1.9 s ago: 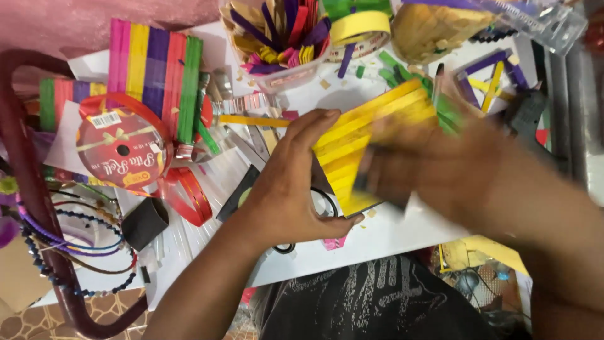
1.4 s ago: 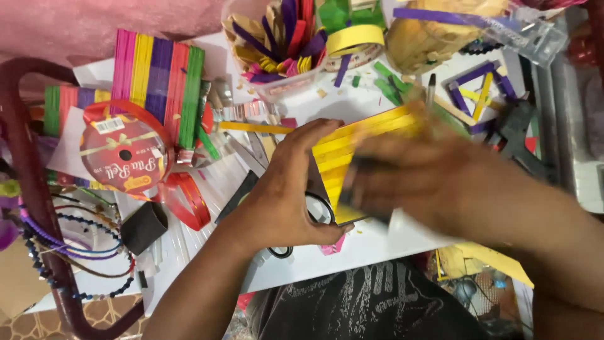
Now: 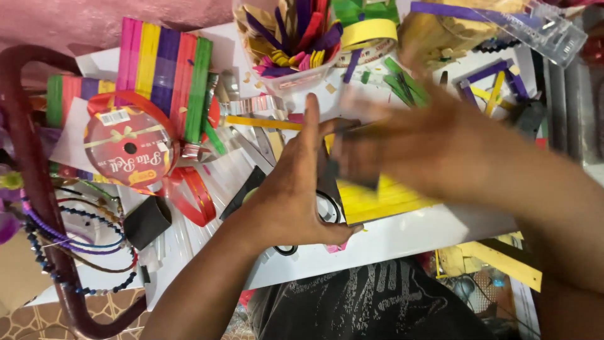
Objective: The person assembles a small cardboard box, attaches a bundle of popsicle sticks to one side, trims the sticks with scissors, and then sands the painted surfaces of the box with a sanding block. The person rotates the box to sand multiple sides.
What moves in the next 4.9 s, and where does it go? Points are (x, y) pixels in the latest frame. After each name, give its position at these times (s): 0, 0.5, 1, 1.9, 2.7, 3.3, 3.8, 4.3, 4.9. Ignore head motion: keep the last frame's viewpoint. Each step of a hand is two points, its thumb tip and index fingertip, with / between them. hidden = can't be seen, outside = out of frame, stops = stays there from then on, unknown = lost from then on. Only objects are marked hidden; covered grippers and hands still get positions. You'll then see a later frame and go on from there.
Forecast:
colorful popsicle-stick box: (379, 176) (379, 176) (377, 165) (384, 157) (397, 141) (398, 143) (392, 142) (409, 150) (358, 131)
folded black sandpaper: (355, 159) (354, 152) (373, 183) (407, 202) (503, 124) (518, 154) (496, 154) (509, 229) (430, 194)
left hand: (356, 231)/(305, 104) (357, 235)/(304, 106) (357, 233)/(314, 104) (355, 226)/(316, 98) (380, 184)/(405, 162) (378, 188)/(391, 177) (342, 178)/(318, 183) (361, 203)/(363, 166) (369, 191)/(370, 186)
right hand: (387, 170)/(356, 161) (387, 167)/(348, 152) (423, 178)/(372, 182) (417, 209)/(406, 204) (515, 137)/(511, 106) (547, 159)/(504, 144) (512, 157)/(497, 151) (546, 238)/(492, 214) (463, 189)/(440, 187)

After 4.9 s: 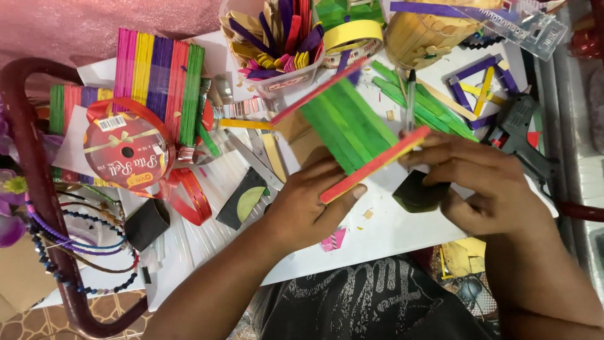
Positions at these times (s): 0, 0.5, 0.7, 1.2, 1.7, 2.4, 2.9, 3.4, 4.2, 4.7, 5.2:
colorful popsicle-stick box: (347, 132) (321, 131) (336, 144) (329, 136) (355, 154) (350, 148) (351, 146) (345, 147) (332, 141) (332, 141) (327, 139)
folded black sandpaper: (420, 192) (409, 172) (445, 199) (413, 180) (411, 211) (408, 196) (416, 189) (415, 215) (401, 207) (424, 155) (403, 164)
left hand: (358, 190)/(361, 186) (348, 193)/(345, 194) (363, 216)/(362, 208) (369, 222)/(344, 209) (382, 218)/(380, 202) (376, 205)/(376, 194) (378, 208)/(376, 197) (381, 208)/(376, 195) (344, 199)/(363, 191) (357, 199)/(357, 198) (359, 195)/(354, 194)
right hand: (452, 186)/(430, 185) (404, 168)/(415, 154) (434, 183)/(437, 164) (418, 178)/(415, 174) (431, 207)/(435, 198) (414, 219)/(402, 203) (423, 227)/(421, 216) (424, 243)/(400, 208) (415, 197)/(414, 199) (445, 151)/(447, 168) (418, 168)/(421, 181)

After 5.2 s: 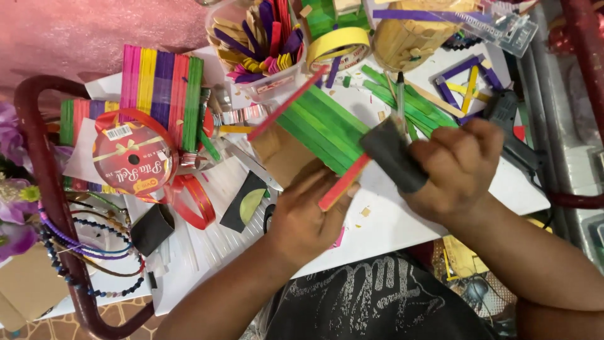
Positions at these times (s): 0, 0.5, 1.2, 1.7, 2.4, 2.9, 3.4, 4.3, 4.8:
colorful popsicle-stick box: (319, 135) (320, 130) (318, 132) (320, 133) (324, 129) (331, 131) (331, 138) (330, 128) (339, 132)
folded black sandpaper: (393, 156) (382, 159) (398, 123) (391, 132) (386, 170) (415, 138) (448, 123) (377, 186) (418, 139)
left hand: (352, 186)/(348, 187) (353, 183)/(359, 172) (348, 181)/(354, 170) (351, 184)/(359, 168) (348, 187)/(353, 177) (340, 195)/(356, 180) (350, 188)/(350, 189) (334, 191)/(357, 174) (333, 188)/(357, 180)
right hand: (407, 159)/(411, 171) (377, 157)/(374, 146) (398, 134)/(384, 109) (385, 146)/(375, 114) (397, 177)/(361, 158) (399, 140)/(372, 126) (437, 117)/(458, 82) (380, 173)/(367, 149) (410, 138)/(403, 113)

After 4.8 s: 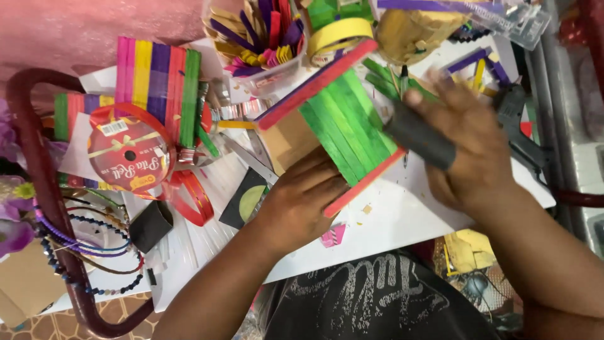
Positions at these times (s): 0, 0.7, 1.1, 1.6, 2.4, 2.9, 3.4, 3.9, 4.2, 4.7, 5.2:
colorful popsicle-stick box: (338, 128) (339, 161) (330, 137) (337, 143) (328, 128) (336, 135) (323, 135) (323, 137) (331, 129) (320, 133) (310, 129)
folded black sandpaper: (420, 136) (378, 178) (359, 183) (375, 181) (358, 199) (351, 203) (358, 202) (366, 186) (347, 198) (386, 153) (388, 134)
left hand: (332, 186)/(356, 178) (344, 192)/(330, 187) (319, 171)/(327, 177) (320, 166)/(319, 189) (327, 171)/(333, 153) (325, 169)/(328, 177) (303, 156)/(316, 155) (309, 158)/(304, 188) (334, 186)/(344, 173) (345, 192)/(344, 195) (340, 184)/(338, 181)
right hand: (412, 134)/(405, 108) (391, 203)/(377, 184) (366, 202)/(357, 175) (360, 191)/(371, 173) (368, 172)/(382, 188) (361, 181)/(362, 181) (381, 197)/(356, 176) (386, 191)/(363, 172) (381, 186)/(377, 197) (379, 160)/(392, 149) (388, 152)/(378, 146)

